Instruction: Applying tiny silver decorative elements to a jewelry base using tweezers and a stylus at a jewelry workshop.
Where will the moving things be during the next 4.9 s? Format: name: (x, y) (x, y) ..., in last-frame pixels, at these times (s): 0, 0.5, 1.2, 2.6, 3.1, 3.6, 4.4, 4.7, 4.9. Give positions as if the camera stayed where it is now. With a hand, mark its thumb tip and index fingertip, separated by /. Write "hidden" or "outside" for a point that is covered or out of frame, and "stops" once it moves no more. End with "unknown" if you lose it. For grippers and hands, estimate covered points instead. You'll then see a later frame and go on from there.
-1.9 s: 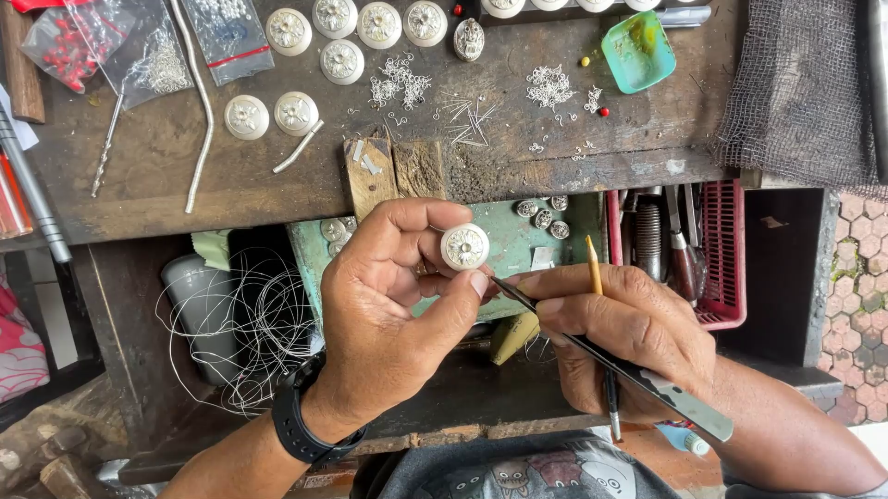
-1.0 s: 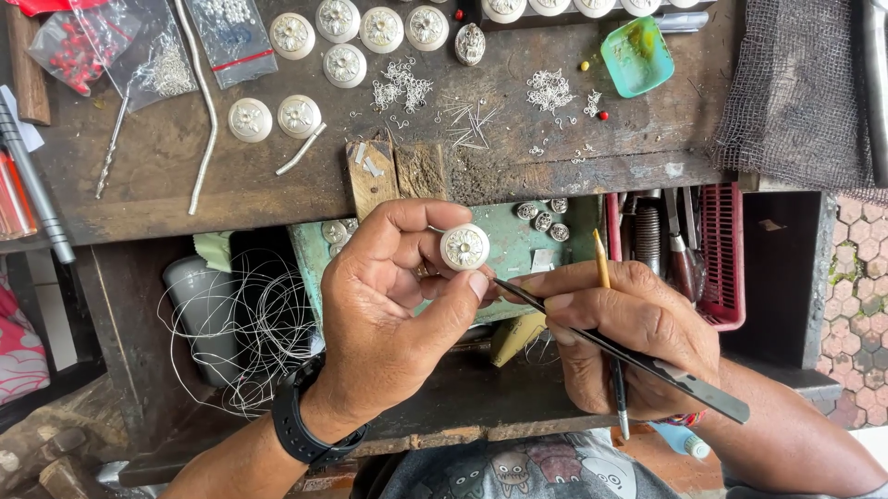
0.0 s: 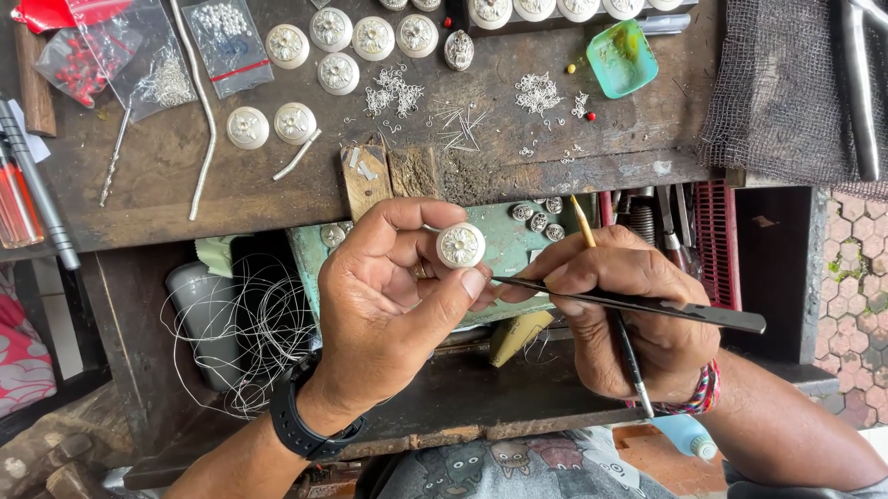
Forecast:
round ornate silver dome: (461, 245) (459, 242) (463, 242) (491, 250) stops
long metal tweezers: (627, 302) (629, 298) (626, 279) (632, 252) (634, 256) stops
thin black and yellow stylus brush: (612, 308) (616, 310) (614, 304) (627, 283) stops
left hand: (477, 274)/(455, 223) (475, 269)/(453, 219) (481, 267)/(458, 221) (494, 279)/(496, 215) stops
right hand: (571, 290)/(571, 281) (568, 294)/(574, 272) (562, 282)/(573, 260) (578, 268)/(581, 243) (575, 267)/(567, 255) (573, 267)/(569, 252) stops

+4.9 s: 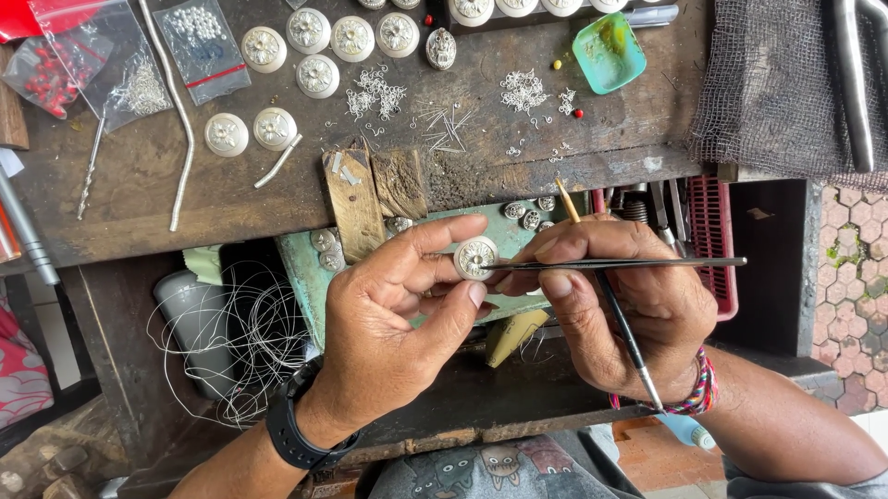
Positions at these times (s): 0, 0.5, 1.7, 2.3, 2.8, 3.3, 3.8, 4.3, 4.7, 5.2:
long metal tweezers: (613, 263) (615, 264) (617, 263) (614, 263) (626, 325) (614, 316) (611, 315) (619, 340) (613, 338) (610, 337)
thin black and yellow stylus brush: (610, 294) (609, 295) (613, 295) (611, 295) (614, 322) (602, 319) (599, 319) (607, 322) (601, 325) (600, 325)
left hand: (479, 286)/(481, 222) (478, 288)/(480, 223) (479, 288)/(480, 223) (479, 288)/(480, 227) (486, 293)/(471, 237) (484, 291)/(473, 235) (484, 290)/(473, 235) (489, 292)/(466, 242) stops
right hand: (557, 272)/(559, 253) (555, 278)/(559, 255) (559, 274)/(563, 251) (555, 274)/(559, 255) (561, 306)/(568, 293) (557, 299)/(555, 285) (555, 298)/(554, 284) (557, 319)/(570, 290) (553, 322)/(563, 292) (550, 320)/(559, 289)

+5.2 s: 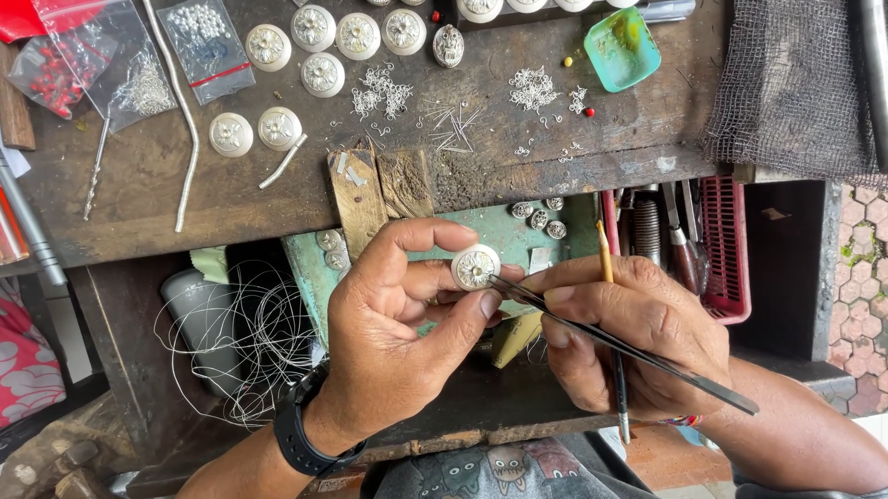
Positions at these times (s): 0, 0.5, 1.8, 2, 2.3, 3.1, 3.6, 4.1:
long metal tweezers: (624, 345) (621, 345) (618, 342) (617, 340) (625, 340) (615, 341) (615, 342) (695, 302)
thin black and yellow stylus brush: (613, 333) (612, 332) (609, 330) (609, 330) (614, 331) (604, 332) (605, 332) (673, 301)
left hand: (496, 299)/(474, 245) (496, 298)/(473, 244) (493, 293)/(470, 242) (493, 293)/(471, 244) (491, 292)/(472, 239) (489, 294)/(483, 231) (490, 293)/(484, 233) (482, 286)/(484, 226)
right hand: (561, 327)/(571, 295) (557, 326)/(569, 292) (557, 324)/(567, 293) (560, 321)/(565, 294) (565, 318)/(571, 296) (563, 315)/(564, 293) (563, 317)/(564, 296) (622, 283)/(620, 263)

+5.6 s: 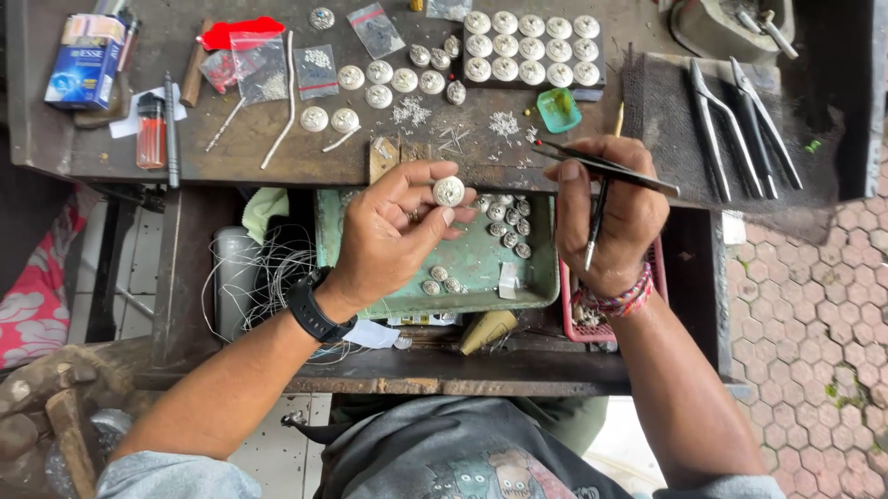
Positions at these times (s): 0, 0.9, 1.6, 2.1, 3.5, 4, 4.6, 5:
round ornate silver dome: (448, 191) (419, 159) (427, 167) (430, 171) (435, 176) (460, 142) (378, 81) (345, 72)
long metal tweezers: (606, 166) (583, 157) (515, 120) (515, 154) (485, 161) (517, 138) (412, 43) (366, 32)
thin black and yellow stylus brush: (605, 187) (576, 172) (519, 127) (512, 154) (486, 157) (519, 141) (419, 67) (379, 54)
left hand: (451, 213)/(453, 171) (414, 160)/(421, 122) (419, 150)/(421, 112) (420, 152)/(424, 114) (429, 163)/(427, 117) (432, 154)/(429, 122) (412, 176)/(412, 159) (413, 180)/(412, 160)
right hand: (579, 157)/(583, 155) (551, 155)/(561, 139) (492, 122)/(510, 118) (486, 155)/(490, 148) (463, 156)/(468, 147) (495, 128)/(502, 122) (388, 48)/(384, 41) (346, 35)/(342, 32)

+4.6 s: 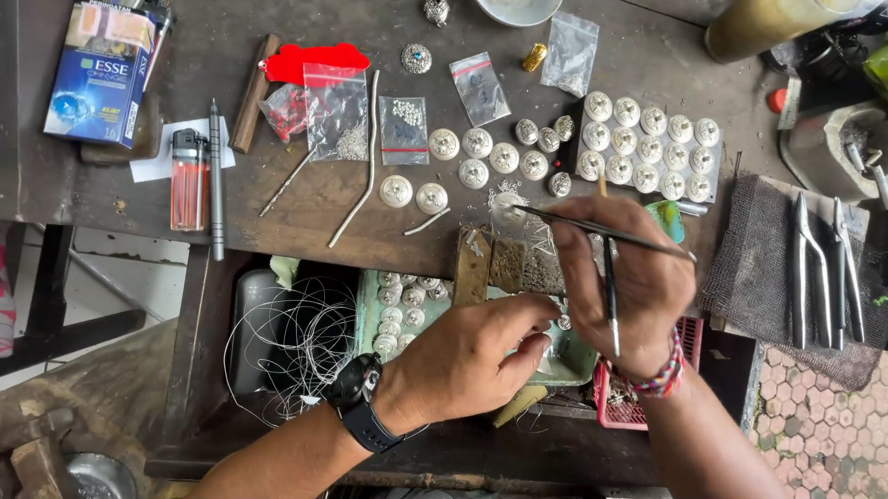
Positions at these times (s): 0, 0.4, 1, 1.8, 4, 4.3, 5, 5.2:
round ornate silver dome: (508, 208) (462, 177) (445, 176) stops
long metal tweezers: (604, 231) (529, 178) (513, 154) (504, 153) hidden hidden (656, 364) (642, 378)
thin black and yellow stylus brush: (609, 266) (542, 211) (524, 187) (513, 182) hidden hidden (691, 384) (677, 390)
left hand: (540, 341)/(548, 328) (535, 337)/(542, 321) (536, 337)/(544, 319) (535, 338)/(543, 323) (575, 343)/(588, 318) (585, 344)/(598, 326) (598, 354)/(602, 329) (592, 350)/(599, 327)
right hand: (565, 222)/(562, 212) (499, 172)/(495, 166) (485, 158)/(480, 156) (478, 157)/(469, 151) outside outside (651, 355)/(647, 346) (645, 358)/(637, 352)

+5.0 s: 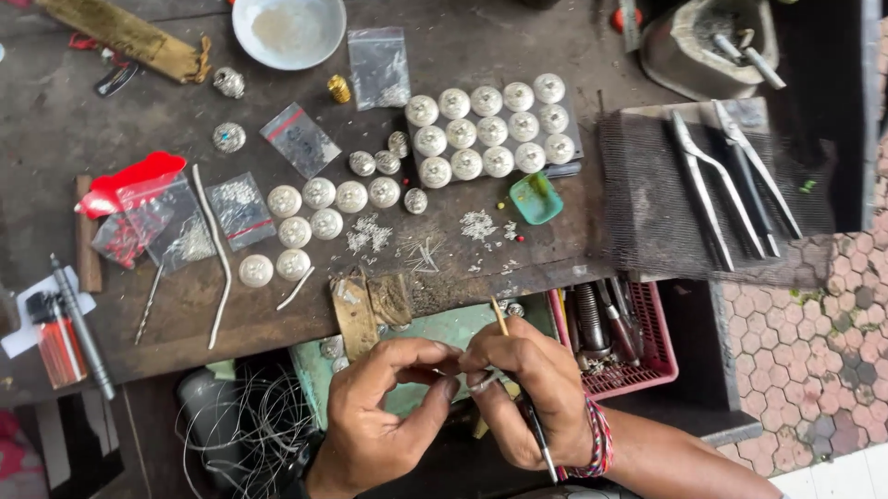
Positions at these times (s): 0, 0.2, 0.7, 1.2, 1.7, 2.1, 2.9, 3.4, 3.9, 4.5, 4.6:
long metal tweezers: (486, 381) (479, 399) (430, 442) (424, 474) (459, 446) (500, 348) (615, 259) (548, 248) (553, 250) (553, 251) (569, 254)
thin black and yellow stylus brush: (524, 391) (516, 400) (461, 422) (461, 437) (491, 416) (522, 361) (624, 279) (566, 270) (567, 270) (568, 272) (583, 273)
left hand: (450, 379)/(443, 354) (448, 375)/(442, 352) (431, 397)/(428, 374) (420, 405)/(427, 382) (433, 378)/(436, 367) (433, 362)/(431, 357) (441, 338)/(433, 332) stops
right hand: (480, 372)/(474, 364) (483, 374)/(468, 373) (430, 454)/(426, 397) (437, 461)/(423, 416) (452, 448)/(443, 393) (478, 358)/(468, 357) (612, 267)/(599, 249) (523, 238)/(530, 232) (526, 243)/(532, 237) (527, 243)/(534, 237) (541, 244)/(550, 238)

